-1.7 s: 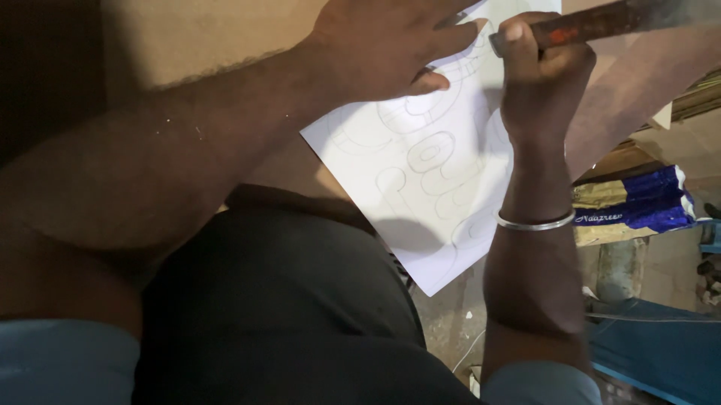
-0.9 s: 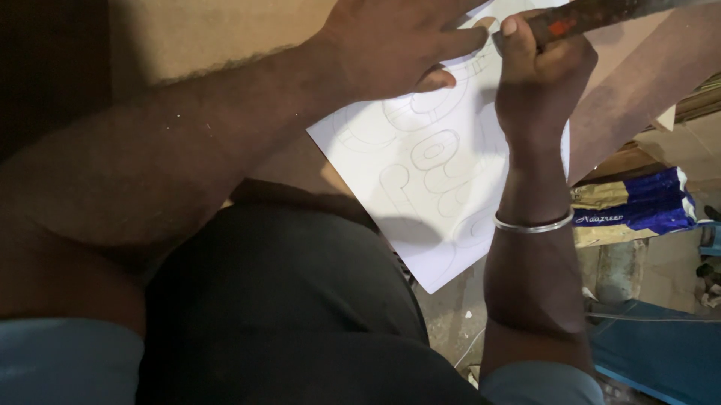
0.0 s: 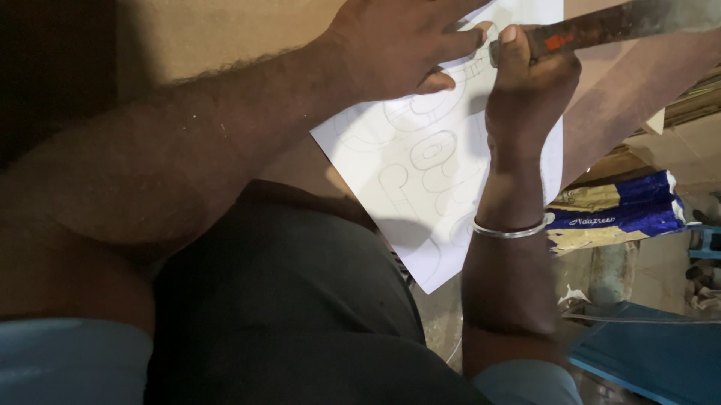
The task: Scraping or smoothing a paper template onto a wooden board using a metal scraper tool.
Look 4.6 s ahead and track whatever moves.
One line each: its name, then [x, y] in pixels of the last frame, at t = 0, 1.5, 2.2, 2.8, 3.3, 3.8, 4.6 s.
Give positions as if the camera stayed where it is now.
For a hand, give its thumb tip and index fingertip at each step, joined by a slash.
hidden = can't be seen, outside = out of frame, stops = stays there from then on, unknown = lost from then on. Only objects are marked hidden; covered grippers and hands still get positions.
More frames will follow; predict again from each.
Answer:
flat metal blade tool with orange mark: [605, 26] [588, 62] [580, 68] [582, 72] [634, 46] outside outside
left hand: [447, 90]/[475, 29] [444, 91]/[474, 25] [446, 88]/[476, 17] [446, 86]/[477, 22] [486, 30]/[502, 1] [486, 34]/outside [478, 16]/outside
right hand: [512, 32]/[501, 45] [506, 46]/[502, 45] [504, 47]/[476, 71] [505, 53]/[481, 67] [536, 33]/[531, 32] outside/[527, 17] outside/[521, 26]

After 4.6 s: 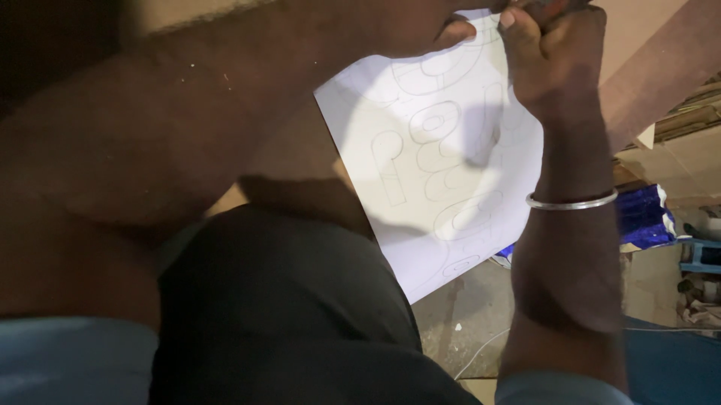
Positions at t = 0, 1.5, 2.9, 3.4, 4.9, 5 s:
flat metal blade tool with orange mark: [563, 3] [632, 44] [599, 105] [596, 106] [611, 116] [610, 116]
left hand: [474, 36]/[485, 10] [476, 47]/[511, 4] [502, 32]/[502, 29] [513, 32]/[514, 29] [505, 32]/[554, 6] [509, 33]/[565, 4]
right hand: [507, 14]/[515, 47] [548, 27]/[520, 56] [550, 60]/[544, 44] [550, 62]/[543, 44] [573, 72]/[562, 53] [572, 73]/[561, 53]

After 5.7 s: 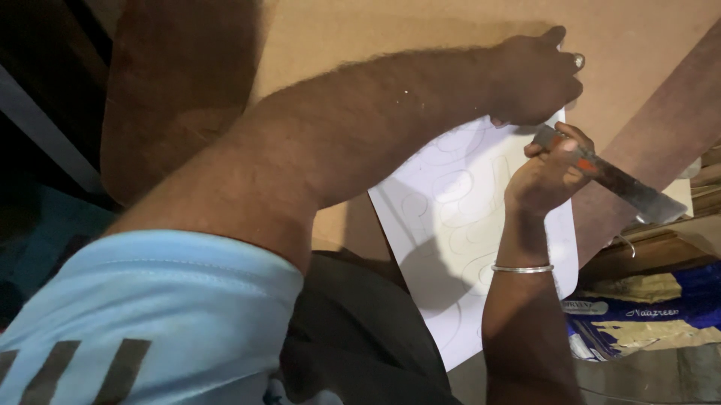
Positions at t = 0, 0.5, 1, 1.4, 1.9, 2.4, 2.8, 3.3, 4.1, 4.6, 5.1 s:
flat metal blade tool with orange mark: [609, 175] [618, 175] [607, 174] [606, 173] [606, 168] [601, 157] [591, 118] [584, 107] [576, 107] [569, 110] [563, 107]
left hand: [517, 114]/[556, 98] [444, 159]/[435, 147] [456, 157]/[483, 121] [465, 162]/[494, 121] [467, 161]/[490, 122] [470, 158]/[490, 120] [467, 158]/[483, 124] [467, 159]/[486, 123] [466, 160]/[482, 122] stops
right hand: [572, 144]/[561, 128] [582, 144]/[571, 126] [575, 143]/[563, 125] [571, 141]/[558, 125] [562, 134]/[559, 120] [547, 132]/[541, 123] [526, 111]/[519, 114] [519, 105]/[511, 113] [511, 109]/[511, 118] [507, 113]/[506, 122] [506, 116]/[503, 121]

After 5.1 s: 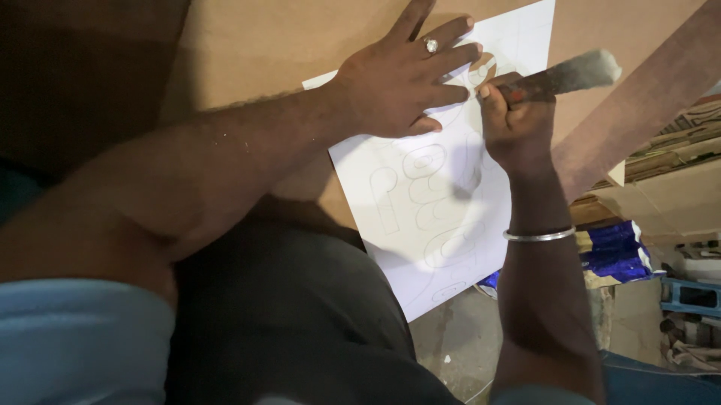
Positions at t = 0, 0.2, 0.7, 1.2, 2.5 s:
flat metal blade tool with orange mark: [550, 82] [548, 87] [559, 107] [562, 138] [543, 140]
left hand: [434, 134]/[457, 94] [435, 134]/[458, 94] [437, 132]/[461, 90] [430, 143]/[467, 90] [436, 143]/[468, 81]
right hand: [487, 87]/[483, 92] [485, 91]/[481, 95] [491, 98]/[486, 99] [507, 105]/[501, 99] [497, 103]/[488, 101]

